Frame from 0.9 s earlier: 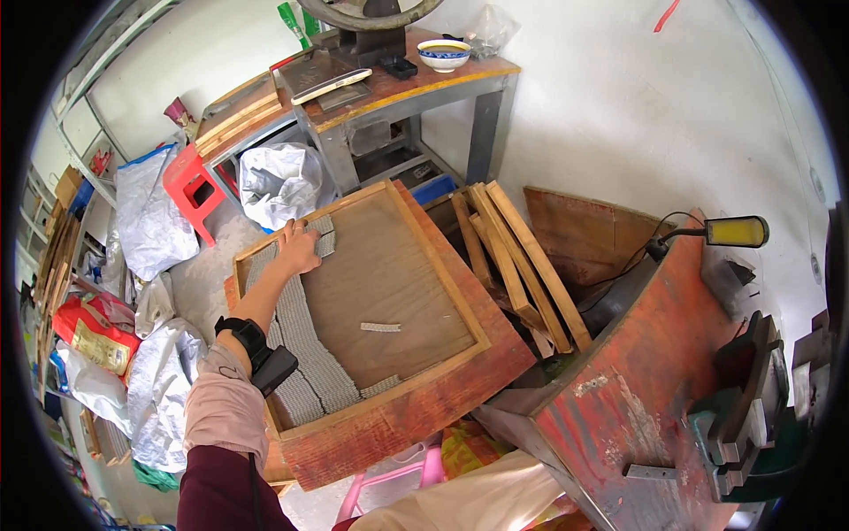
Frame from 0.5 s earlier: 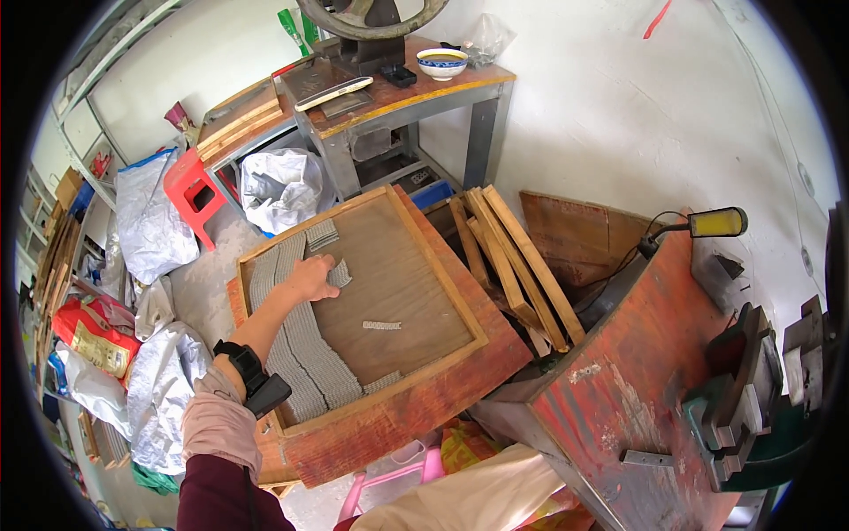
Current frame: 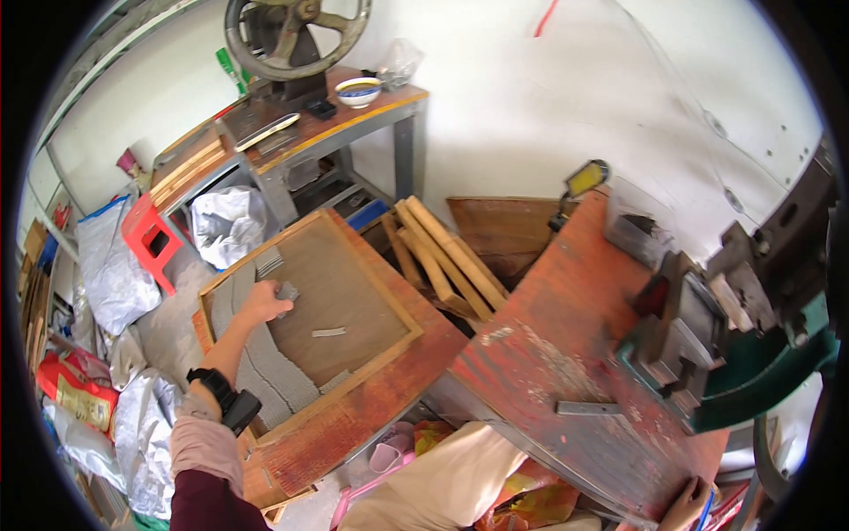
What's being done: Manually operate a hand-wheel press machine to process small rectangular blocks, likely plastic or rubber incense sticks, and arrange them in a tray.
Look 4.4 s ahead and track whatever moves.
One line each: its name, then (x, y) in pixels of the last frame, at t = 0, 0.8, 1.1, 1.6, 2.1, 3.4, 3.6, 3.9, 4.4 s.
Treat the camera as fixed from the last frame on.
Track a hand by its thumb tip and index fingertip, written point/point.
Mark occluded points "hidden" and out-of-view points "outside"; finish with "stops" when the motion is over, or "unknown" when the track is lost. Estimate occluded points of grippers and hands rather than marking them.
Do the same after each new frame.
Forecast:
bunch of gray ribbed sticks: (287, 292) (656, 481) (659, 478) (662, 477) (668, 481) (696, 366) (697, 316) (693, 310) (691, 308)
flat dark metal bar: (588, 408) (588, 408) (588, 408) (588, 408) (588, 408) (588, 408) (588, 408) (588, 408) (619, 395)
left hand: (292, 307)/(282, 296) (634, 491)/(664, 462) (642, 488)/(667, 461) (647, 489)/(682, 461) (648, 490)/(684, 460) (676, 378)/(702, 271) (688, 322)/(698, 217) (661, 305)/(677, 253) (602, 396)/(612, 379)
right hand: (700, 481)/(705, 481) (669, 503)/(705, 476) (652, 505)/(700, 467) (695, 486)/(703, 462) (701, 485)/(704, 460) (686, 391)/(734, 353) (691, 335)/(729, 312) (696, 327)/(724, 310) (695, 325)/(726, 306)

